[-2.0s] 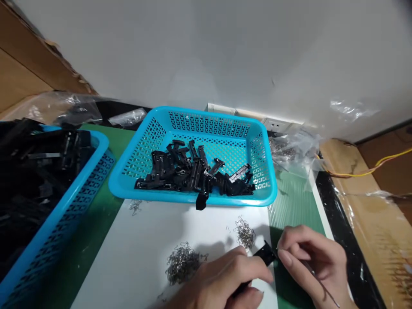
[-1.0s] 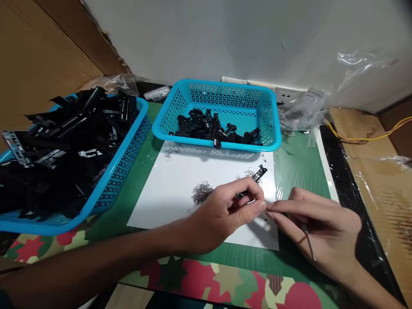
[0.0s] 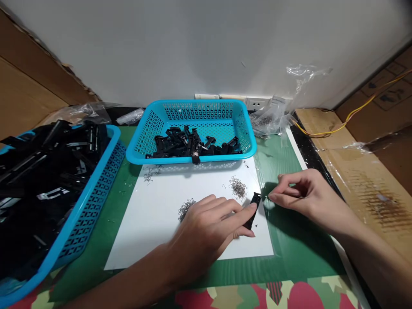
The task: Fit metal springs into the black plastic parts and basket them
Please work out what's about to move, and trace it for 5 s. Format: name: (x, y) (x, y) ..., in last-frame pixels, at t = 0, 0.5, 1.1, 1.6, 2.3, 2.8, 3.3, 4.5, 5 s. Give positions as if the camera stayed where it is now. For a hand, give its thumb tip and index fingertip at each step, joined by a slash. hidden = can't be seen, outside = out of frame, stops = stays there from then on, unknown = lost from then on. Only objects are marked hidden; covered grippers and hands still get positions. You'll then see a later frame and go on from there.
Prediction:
black plastic part: (253, 209) (252, 211) (249, 212) (249, 212) (248, 207) (248, 207) (227, 198) (202, 187) (202, 187)
thin metal pick tool: (290, 210) (280, 206) (280, 207) (276, 194) (270, 178) (266, 185) (285, 170) (225, 226) (225, 225)
left hand: (253, 228)/(255, 211) (252, 226)/(254, 214) (250, 228)/(251, 218) (248, 228)/(251, 216) (243, 218)/(251, 207) (241, 219)/(252, 209) (224, 211)/(233, 194) (198, 204)/(202, 195) (200, 204)/(205, 196)
right hand: (268, 198)/(279, 208) (264, 204)/(267, 211) (256, 202)/(262, 212) (277, 183)/(262, 180) (257, 186)/(260, 191) (258, 190)/(257, 197) (273, 182)/(265, 182) (215, 233)/(215, 238) (218, 230)/(217, 233)

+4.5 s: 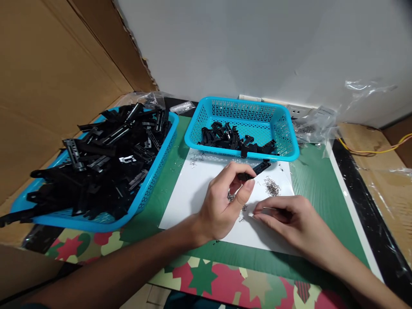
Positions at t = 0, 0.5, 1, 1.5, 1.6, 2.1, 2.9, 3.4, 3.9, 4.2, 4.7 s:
black plastic part: (256, 171) (255, 171) (268, 172) (272, 184) (273, 183) (269, 179) (277, 181) (282, 191) (284, 196) (285, 201) (280, 193)
thin metal pick tool: (263, 211) (259, 212) (297, 189) (291, 198) (289, 196) (287, 195) (321, 225) (297, 241) (299, 247) (301, 253) (298, 220)
left hand: (253, 184)/(254, 178) (254, 185)/(256, 179) (266, 201)/(270, 194) (271, 213)/(264, 206) (275, 217)/(267, 206) (267, 205)/(268, 203) (264, 202)/(269, 195) (268, 208)/(270, 207) (272, 214)/(269, 215) (268, 215)/(271, 218) (270, 208)/(269, 205)
right hand: (255, 215)/(251, 220) (253, 214)/(250, 217) (276, 196)/(277, 206) (271, 203)/(265, 209) (274, 202)/(267, 209) (271, 198)/(266, 210) (295, 201)/(293, 204) (281, 218)/(279, 220) (282, 225)/(278, 220) (282, 226)/(279, 227) (291, 210)/(278, 209)

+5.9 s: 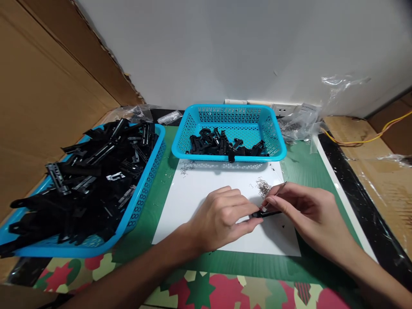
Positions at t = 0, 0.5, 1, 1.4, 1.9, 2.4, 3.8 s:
black plastic part: (265, 213) (262, 215) (274, 208) (201, 146) hidden hidden hidden
black plastic part: hidden hidden hidden hidden hidden (85, 179) (223, 190)
thin metal pick tool: (278, 191) (275, 201) (306, 186) (321, 162) (275, 198) (237, 228) (306, 198)
left hand: (261, 220)/(256, 215) (260, 222)/(253, 221) (263, 216)/(263, 209) (209, 152)/(209, 143) (184, 144)/(187, 142) (108, 170)/(112, 167) (213, 206)/(207, 197)
right hand: (269, 199)/(267, 206) (267, 208)/(265, 215) (289, 192)/(283, 193) (307, 168)/(301, 170) (288, 202)/(278, 198) (248, 229)/(239, 232) (277, 209)/(271, 209)

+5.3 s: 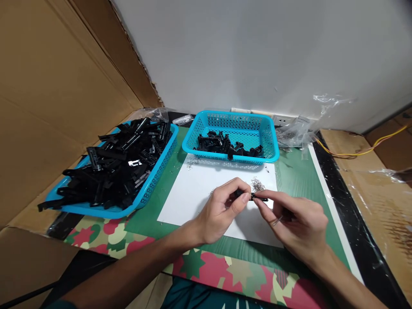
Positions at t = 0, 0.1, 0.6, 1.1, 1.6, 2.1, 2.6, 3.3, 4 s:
black plastic part: (255, 197) (247, 197) (257, 188) (258, 188) (260, 193) (264, 197) (258, 203) (257, 205) (254, 201)
thin metal pick tool: (277, 221) (272, 226) (277, 230) (273, 233) (276, 231) (282, 223) (276, 205) (270, 185) (268, 191)
left hand: (250, 194)/(248, 202) (251, 195)/(248, 204) (250, 197)/(256, 195) (256, 208)/(252, 184) (255, 210)/(264, 188) (256, 203)/(263, 199) (250, 207)/(254, 201) (251, 206)/(255, 203) (249, 204)/(250, 206)
right hand: (261, 201)/(256, 198) (262, 202)/(255, 202) (265, 202)/(259, 203) (263, 206)/(259, 212) (261, 209)/(257, 213) (267, 208)/(260, 209) (264, 200)/(260, 202) (256, 193)/(260, 196) (258, 195)/(260, 202)

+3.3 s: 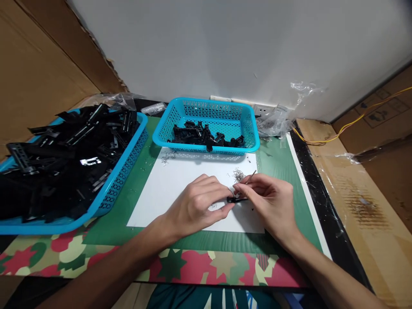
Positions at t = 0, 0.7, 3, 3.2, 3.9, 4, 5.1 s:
black plastic part: (237, 199) (234, 196) hidden outside (229, 191) (232, 188) (242, 188)
left hand: (232, 201)/(235, 197) (229, 199)/(231, 201) (203, 299)/(206, 300) (201, 307)/(208, 298) (217, 184)/(221, 189) (227, 182)/(230, 190) (245, 173)/(243, 175)
right hand: (236, 187)/(240, 189) (238, 189)/(240, 196) outside outside (233, 192)/(233, 190) (233, 189)/(233, 188) (246, 175)/(245, 175)

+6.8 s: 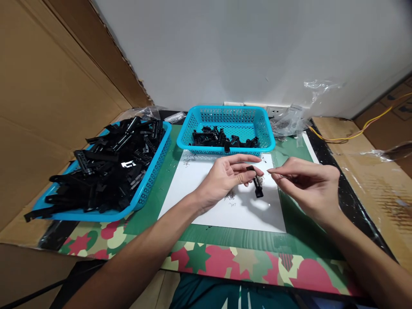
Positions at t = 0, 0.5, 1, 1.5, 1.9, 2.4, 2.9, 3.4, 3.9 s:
black plastic part: (256, 183) (248, 179) (258, 177) (250, 173) (254, 173) (263, 171) (264, 174) (264, 177) (265, 185)
thin metal pick tool: (283, 176) (282, 175) (279, 185) (277, 175) (284, 177) (265, 203) (263, 205) (262, 207) hidden
left hand: (262, 174)/(262, 163) (257, 161)/(252, 163) (266, 172)/(263, 188) (268, 176)/(262, 183) (257, 168)/(266, 168) (262, 173)/(265, 152) (263, 176)/(268, 154) (264, 178)/(270, 158) (265, 184)/(276, 170)
right hand: (274, 177)/(268, 173) (274, 174)/(268, 169) (275, 182)/(267, 172) (268, 177)/(265, 176) (274, 177)/(275, 178) (266, 187)/(267, 196) (266, 189)/(267, 201) (263, 192)/(264, 200) (276, 187)/(266, 195)

